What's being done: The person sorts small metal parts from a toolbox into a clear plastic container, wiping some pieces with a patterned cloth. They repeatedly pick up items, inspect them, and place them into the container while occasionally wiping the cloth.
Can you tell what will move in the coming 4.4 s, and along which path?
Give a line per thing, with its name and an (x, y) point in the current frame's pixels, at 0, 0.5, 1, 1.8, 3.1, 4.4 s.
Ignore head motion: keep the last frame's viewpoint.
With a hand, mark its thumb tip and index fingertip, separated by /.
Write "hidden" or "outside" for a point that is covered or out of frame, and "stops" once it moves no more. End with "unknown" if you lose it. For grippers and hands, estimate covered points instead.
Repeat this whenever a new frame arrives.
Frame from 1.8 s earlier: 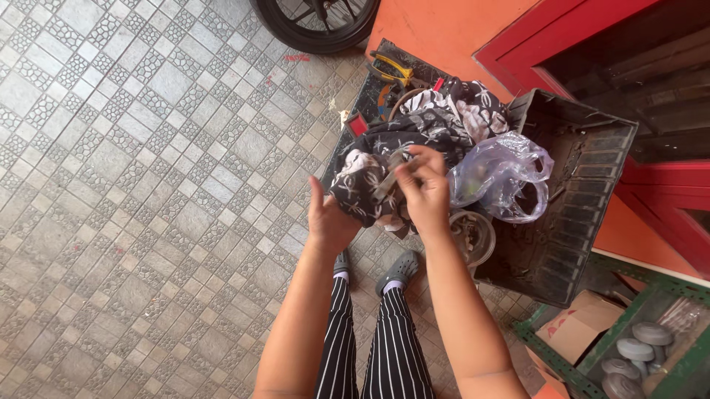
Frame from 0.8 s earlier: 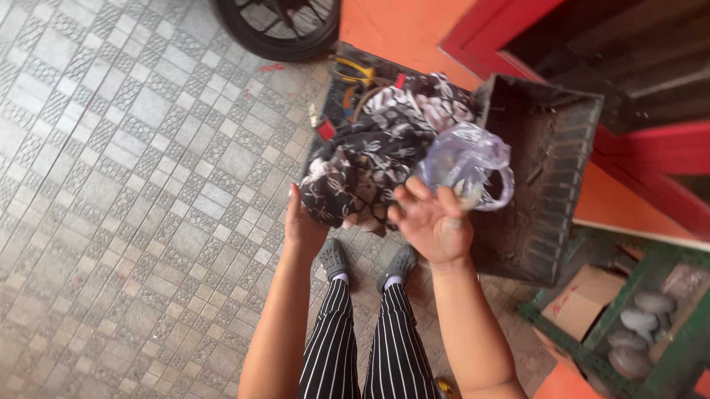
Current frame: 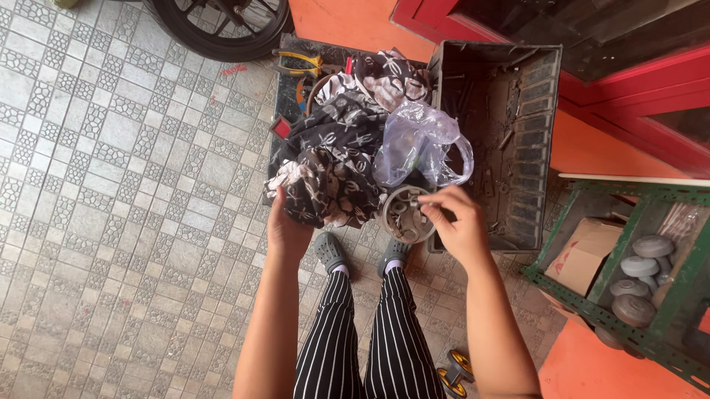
left hand: (276, 187)/(305, 176) (281, 186)/(306, 176) (281, 185)/(308, 174) (281, 188)/(302, 177) (381, 219)/(351, 167) (434, 210)/(426, 187)
right hand: (421, 206)/(420, 201) (419, 214)/(427, 208) (406, 208)/(416, 202) (385, 203)/(392, 196) (403, 183)/(424, 138) (469, 184)/(476, 167)

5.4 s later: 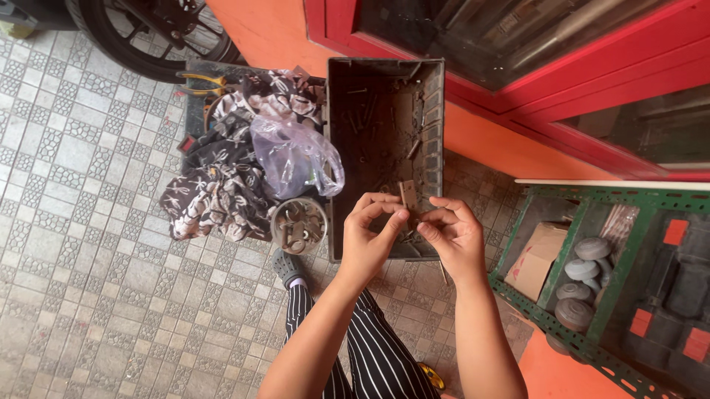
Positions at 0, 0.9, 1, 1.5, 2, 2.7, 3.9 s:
black and white patterned cloth: (227, 166) (227, 166) (227, 166) (227, 166) (227, 166) (227, 166) (189, 142)
flat metal plate with holes: (409, 202) (432, 188) (398, 194) (93, 251) (27, 238) (197, 150) (193, 130)
left hand: (405, 212)/(403, 208) (426, 201)/(422, 198) (392, 209)/(390, 205) (71, 277)/(62, 274) (28, 251)/(30, 249) (192, 161)/(195, 161) (183, 124)/(216, 139)
right hand: (420, 226)/(430, 200) (462, 219)/(455, 202) (434, 224)/(405, 206) (137, 256)/(154, 254) (164, 201)/(171, 194) (298, 151)/(321, 130) (217, 166)/(238, 137)

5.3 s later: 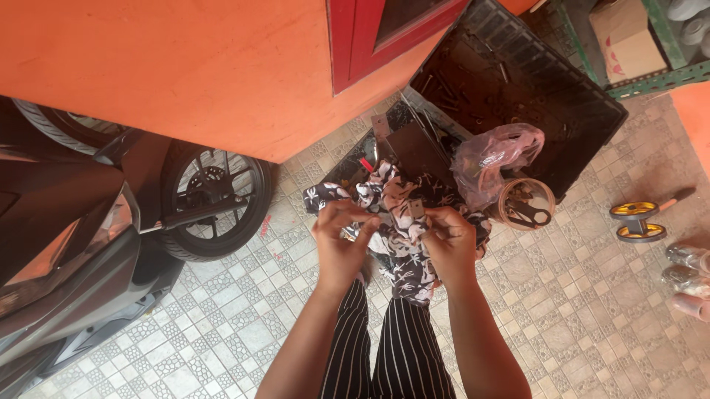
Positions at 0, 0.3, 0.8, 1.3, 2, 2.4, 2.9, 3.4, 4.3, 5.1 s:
black and white patterned cloth: (399, 227) (398, 225) (408, 226) (404, 223) (408, 214) stops
flat metal plate with holes: (417, 213) (410, 211) (396, 206) (401, 208) (432, 220) (521, 215) (525, 201) hidden hidden hidden
short metal bolt: hidden hidden hidden hidden hidden hidden hidden hidden (520, 116) (542, 108)
left hand: (379, 220)/(377, 218) (369, 209)/(348, 185) (403, 216)/(409, 214) (397, 237)/(399, 220) (424, 237)/(413, 223) (500, 228)/(497, 216) (514, 224)/(505, 225) (539, 209)/(537, 205) (469, 152)/(442, 140) (479, 172)/(465, 163)
right hand: (418, 223)/(418, 214) (416, 225)/(414, 215) (418, 216)/(421, 223) (404, 220)/(412, 202) (440, 228)/(442, 204) (533, 221)/(534, 220) (536, 204)/(537, 194) (544, 181)/(549, 165) (518, 124)/(515, 105) (546, 111)/(550, 92)

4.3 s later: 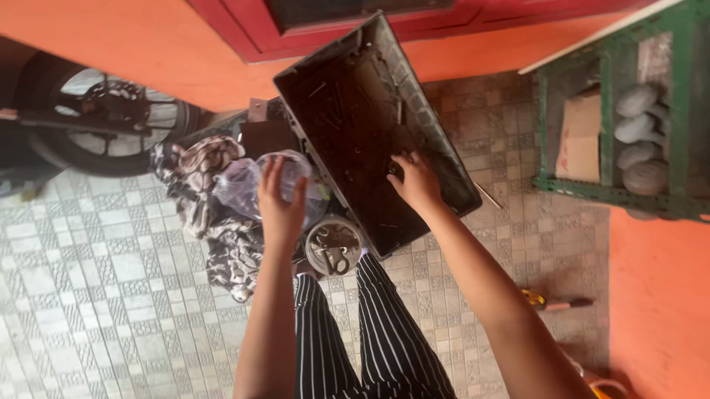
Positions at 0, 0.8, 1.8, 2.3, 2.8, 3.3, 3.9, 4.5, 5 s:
left hand: (302, 178)/(280, 156) (293, 201)/(287, 187) (302, 237)/(298, 225) (342, 233)/(343, 222) (341, 209)/(339, 201) (339, 202)/(337, 194) (335, 211)/(336, 201) (316, 228)/(316, 219) (320, 226)/(320, 218)
right hand: (390, 176)/(395, 157) (408, 175)/(417, 159) (383, 234)/(390, 207) (391, 172)/(393, 160) (360, 127)/(363, 106) (355, 125)/(371, 93) (375, 110)/(377, 106) (381, 108)/(379, 111) (373, 123)/(377, 118)

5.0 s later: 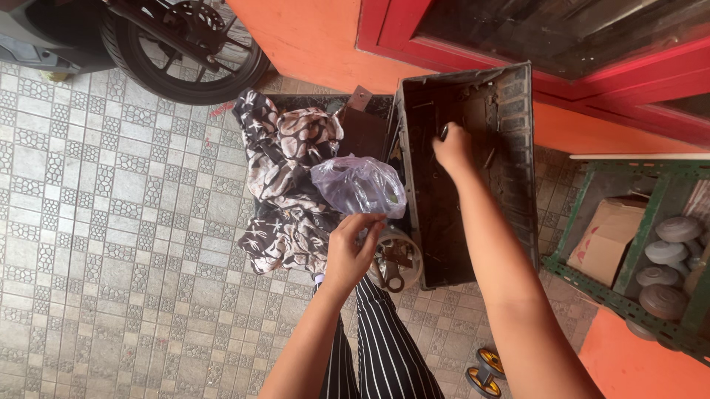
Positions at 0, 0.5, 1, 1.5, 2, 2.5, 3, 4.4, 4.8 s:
long steel rod with small metal parts: (444, 133) (451, 217) (413, 248) hidden hidden hidden hidden hidden hidden
left hand: (378, 225)/(381, 217) (392, 231)/(395, 222) (380, 243)/(384, 236) (377, 258)/(379, 247) (389, 252)/(387, 248) (417, 204)/(415, 189) (422, 186)/(421, 174) (413, 192)/(413, 188) (400, 211)/(404, 207)
right hand: (437, 139)/(442, 137) (448, 221)/(446, 218) (410, 255)/(416, 245) (411, 253)/(415, 240) (447, 216)/(454, 207) (423, 132)/(433, 129) (420, 141)/(432, 137) (438, 143)/(432, 139) (436, 148)/(438, 143)

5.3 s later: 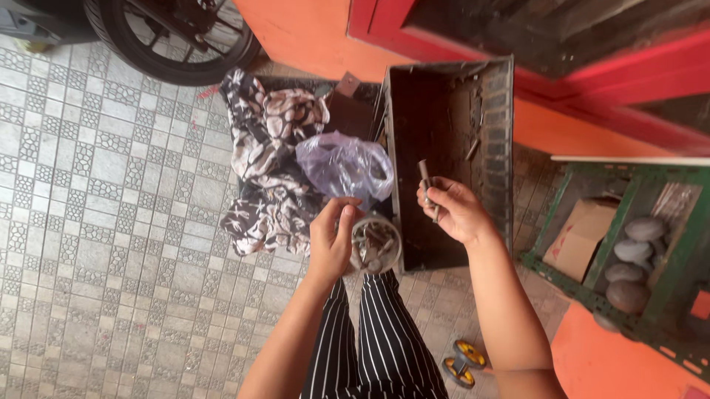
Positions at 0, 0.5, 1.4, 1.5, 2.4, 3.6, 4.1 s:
bunch of rusty metal pins: (428, 188) (381, 249) hidden hidden hidden hidden hidden
left hand: (351, 207)/(358, 202) (337, 231)/(346, 227) (344, 230)/(350, 228) (352, 232)/(354, 231) (378, 221)/(376, 229) (361, 221)/(362, 228) (372, 230)/(371, 234)
right hand: (431, 192)/(425, 189) (379, 264)/(381, 253) (415, 217)/(409, 213) (446, 200)/(442, 196) (409, 208)/(417, 193) (425, 227)/(429, 208) (419, 223)/(425, 210)

